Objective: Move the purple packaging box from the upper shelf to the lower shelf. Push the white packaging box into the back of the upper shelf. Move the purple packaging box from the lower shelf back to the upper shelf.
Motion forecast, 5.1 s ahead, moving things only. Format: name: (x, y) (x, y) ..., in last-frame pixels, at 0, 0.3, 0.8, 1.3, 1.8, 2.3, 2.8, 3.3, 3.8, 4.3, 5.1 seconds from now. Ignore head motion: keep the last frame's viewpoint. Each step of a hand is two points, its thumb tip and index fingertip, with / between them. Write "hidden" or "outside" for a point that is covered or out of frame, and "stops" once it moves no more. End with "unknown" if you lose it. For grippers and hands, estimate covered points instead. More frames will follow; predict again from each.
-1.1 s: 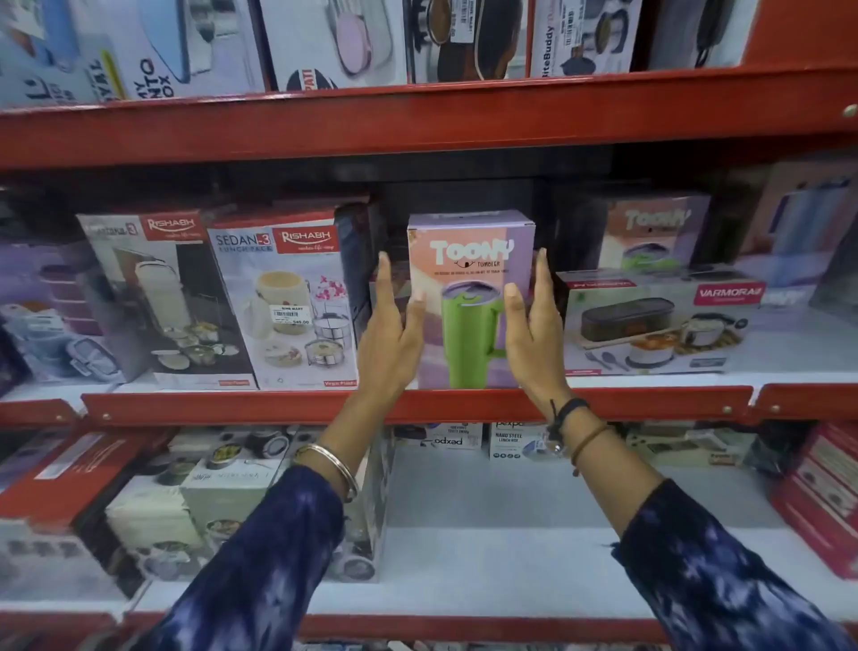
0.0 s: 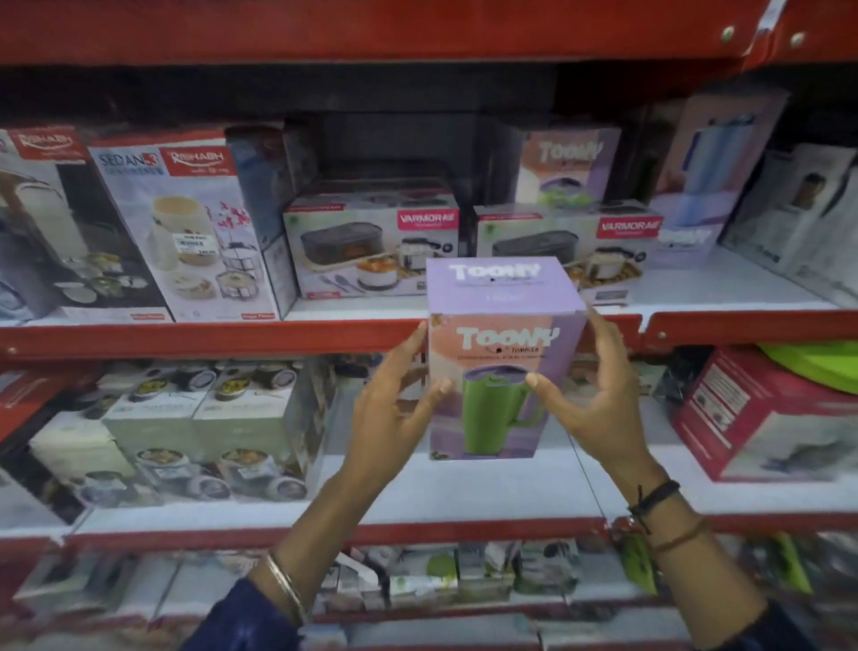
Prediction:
purple Toony tumbler box: (499, 365) (502, 433) (493, 435) stops
white Varmora lunch box carton: (570, 251) (570, 251) (570, 251) (570, 251) (568, 254) (508, 300) (472, 299) (375, 259) (366, 269) stops
left hand: (450, 380)/(429, 324) (455, 429)/(455, 403) (455, 421)/(457, 415) (503, 303)/(488, 276) (481, 266)/(470, 244) (392, 302)/(385, 283) (363, 310)/(339, 279) (325, 282)/(294, 242) (345, 306)/(307, 265) (408, 404)/(404, 374) (443, 470)/(441, 447)
right hand: (529, 373)/(571, 307) (534, 443)/(554, 390) (519, 443)/(533, 403) (614, 311)/(623, 283) (638, 284)/(664, 246) (614, 306)/(628, 276) (590, 291)/(600, 260) (445, 270)/(476, 225) (437, 277)/(456, 219) (525, 394)/(545, 359) (548, 451)/(546, 417)

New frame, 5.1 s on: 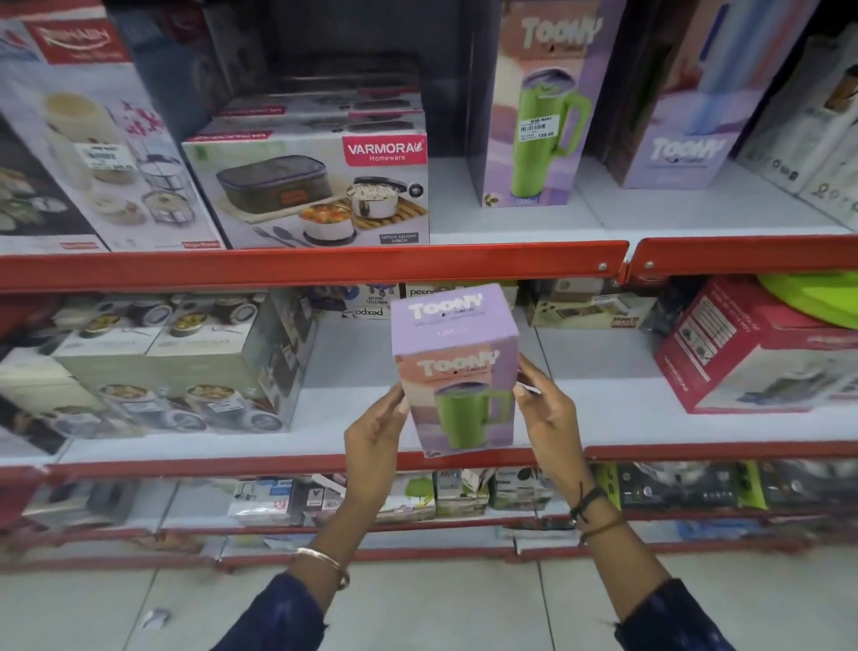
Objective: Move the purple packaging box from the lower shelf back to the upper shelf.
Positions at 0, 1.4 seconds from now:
purple Toony tumbler box: (459, 376) (578, 90)
left hand: (406, 406)/(405, 383) (500, 137)/(481, 97)
right hand: (514, 387)/(514, 353) (613, 141)/(680, 46)

